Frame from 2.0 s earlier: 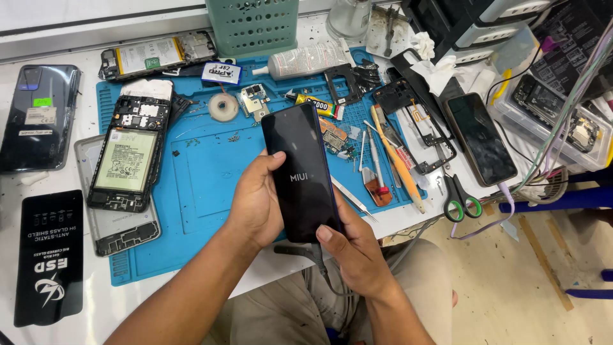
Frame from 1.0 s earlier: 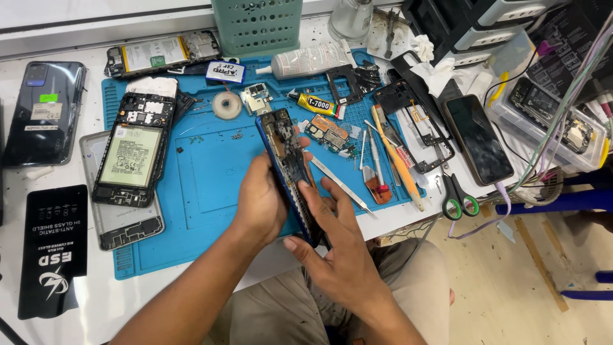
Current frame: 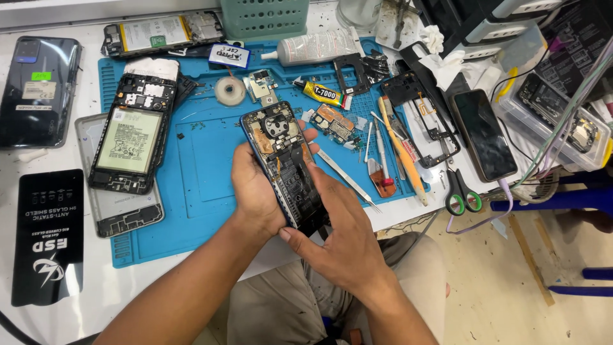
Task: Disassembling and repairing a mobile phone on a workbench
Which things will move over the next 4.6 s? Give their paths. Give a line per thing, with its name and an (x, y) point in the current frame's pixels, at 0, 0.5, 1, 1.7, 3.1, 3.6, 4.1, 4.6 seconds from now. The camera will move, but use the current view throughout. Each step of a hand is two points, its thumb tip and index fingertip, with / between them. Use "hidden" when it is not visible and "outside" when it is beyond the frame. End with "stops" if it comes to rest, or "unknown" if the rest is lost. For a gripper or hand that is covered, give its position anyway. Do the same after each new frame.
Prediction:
smartphone with exposed back: (285, 169) (289, 169) (289, 183) (283, 179) stops
gray charging cable: (421, 235) (421, 235) (421, 235) hidden (333, 201) stops
left hand: (260, 138)/(298, 121) (226, 122)/(264, 109) (224, 98)/(219, 70) (265, 181)/(274, 119) (279, 216)/(285, 144) (285, 223)/(286, 145) (283, 219)/(284, 139) (281, 217)/(286, 140)
right hand: (284, 230)/(312, 164) (298, 227)/(321, 169) (300, 230)/(323, 171) (294, 224)/(300, 163) (331, 205)/(334, 194) (333, 207)/(337, 196) (329, 202)/(333, 197) (329, 200)/(334, 193)

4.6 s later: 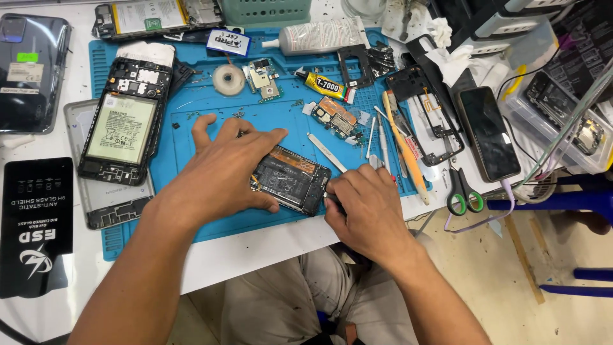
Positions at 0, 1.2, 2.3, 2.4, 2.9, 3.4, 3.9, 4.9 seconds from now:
smartphone with exposed back: (282, 176) (279, 178) (282, 173) (286, 172) (292, 170) (293, 171) (282, 171) (228, 176)
gray charging cable: (330, 196) (395, 256) (267, 297) stops
metal tweezers: (330, 156) (330, 156) (376, 163) (377, 164) (373, 155) (370, 151) stops
silver screwdriver with red cap: (384, 146) (384, 146) (384, 146) (384, 146) (384, 146) (383, 145) (391, 148) (241, 123)
left hand: (278, 214)/(286, 135) (279, 210)/(291, 140) (293, 208)/(282, 153) (295, 206)/(283, 153) (302, 203)/(283, 156) (302, 205)/(285, 155) (301, 204)/(283, 157) (344, 276)/(312, 252)
right hand: (328, 199)/(334, 192) (297, 289)/(297, 282) (387, 197)/(391, 183) (386, 194)/(391, 182) (379, 182)/(392, 179) (392, 180)/(388, 162) (411, 186)/(400, 171) (280, 154)/(263, 154)

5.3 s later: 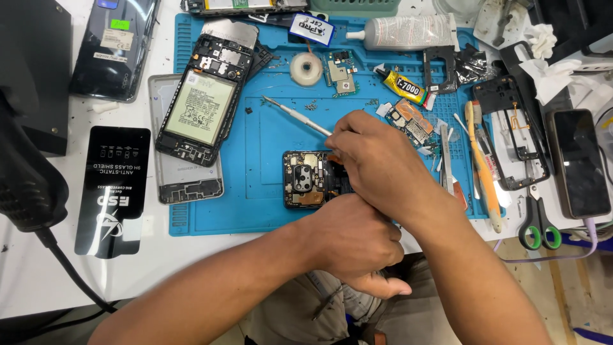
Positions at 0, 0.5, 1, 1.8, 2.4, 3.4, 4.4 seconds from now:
silver screwdriver with red cap: (306, 121) (305, 119) (306, 118) (303, 113) (357, 105) (429, 118) (437, 183)
left hand: (405, 286)/(371, 254) (404, 283)/(368, 253) (402, 283)/(365, 252) (402, 279)/(365, 250) (410, 262)/(361, 239) (369, 153)/(370, 140) (388, 169)/(375, 179)
right hand: (341, 145)/(330, 146) (338, 143)/(328, 142) (339, 143)/(330, 142) (335, 141)/(326, 139) (382, 148)/(378, 147) (438, 110)/(476, 83) (438, 179)/(489, 167)

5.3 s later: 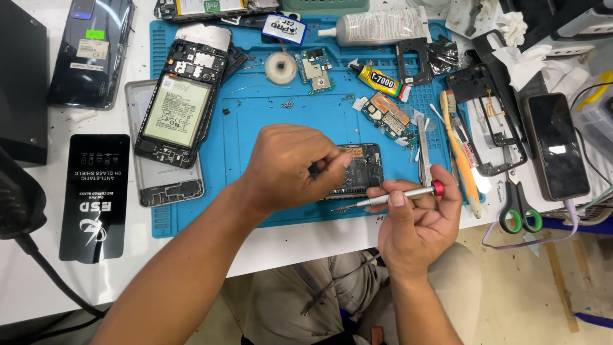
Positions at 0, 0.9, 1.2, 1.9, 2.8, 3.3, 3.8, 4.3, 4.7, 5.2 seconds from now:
silver screwdriver with red cap: (391, 197) (398, 203) (400, 203) (395, 208) (400, 210) stops
black motherboard cover with film: (424, 59) (424, 59) (424, 59) (431, 60) (437, 72) (312, 155) (301, 165) (299, 171) stops
left hand: (345, 153)/(326, 170) (270, 71)/(263, 104) (310, 76)/(297, 108) (396, 59)/(392, 51) (387, 69)/(370, 82) (285, 141)/(256, 168) (273, 153)/(241, 178) (273, 158)/(246, 187) (272, 167)/(255, 182) (285, 200)/(276, 159)
right hand: (400, 192)/(435, 169) (409, 197)/(439, 173) stops

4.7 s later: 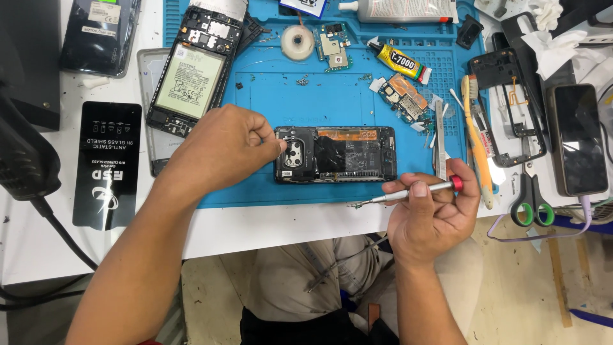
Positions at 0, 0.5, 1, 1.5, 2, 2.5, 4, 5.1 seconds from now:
silver screwdriver with red cap: (409, 193) (411, 193) (413, 194) (413, 195) (412, 195) (412, 195) (359, 88) (361, 93)
left hand: (284, 144)/(266, 159) (295, 178)/(288, 136) (304, 183)/(304, 126) (298, 185)/(298, 126) (297, 185)/(294, 129) (297, 186)/(298, 124) (297, 121)/(304, 131) (284, 106)/(294, 126)
right hand: (422, 183)/(455, 163) (424, 183)/(457, 166) (424, 183)/(461, 167) (424, 183)/(459, 167) (425, 184)/(458, 167) (425, 184)/(458, 168) (363, 72)/(393, 38) (377, 77)/(405, 57)

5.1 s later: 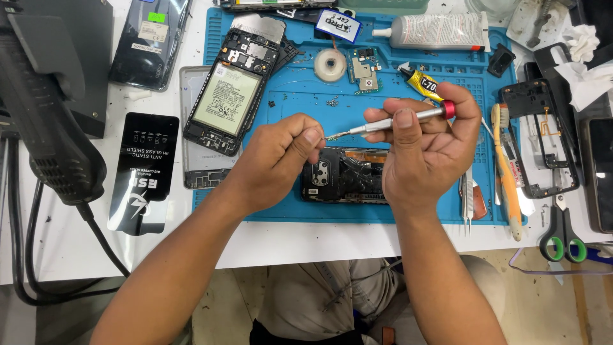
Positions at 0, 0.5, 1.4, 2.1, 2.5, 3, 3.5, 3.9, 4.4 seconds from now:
silver screwdriver with red cap: (391, 123) (384, 119) (348, 138) (348, 159) (355, 156) (348, 157) (337, 163) (338, 161) (337, 157)
left hand: (314, 131)/(322, 150) (311, 129)/(313, 151) (310, 191)/(312, 143) (312, 191)/(316, 141) (312, 196)/(313, 149) (309, 194)/(316, 148) (307, 194)/(310, 155) (308, 192)/(318, 149) (313, 191)/(310, 152)
right hand: (408, 110)/(438, 91) (371, 125)/(437, 80) (340, 150)/(375, 95) (343, 172)/(365, 119) (347, 168)/(372, 116) (339, 166)/(359, 125) (332, 180)/(343, 132) (335, 172)/(344, 131) (331, 173)/(341, 125)

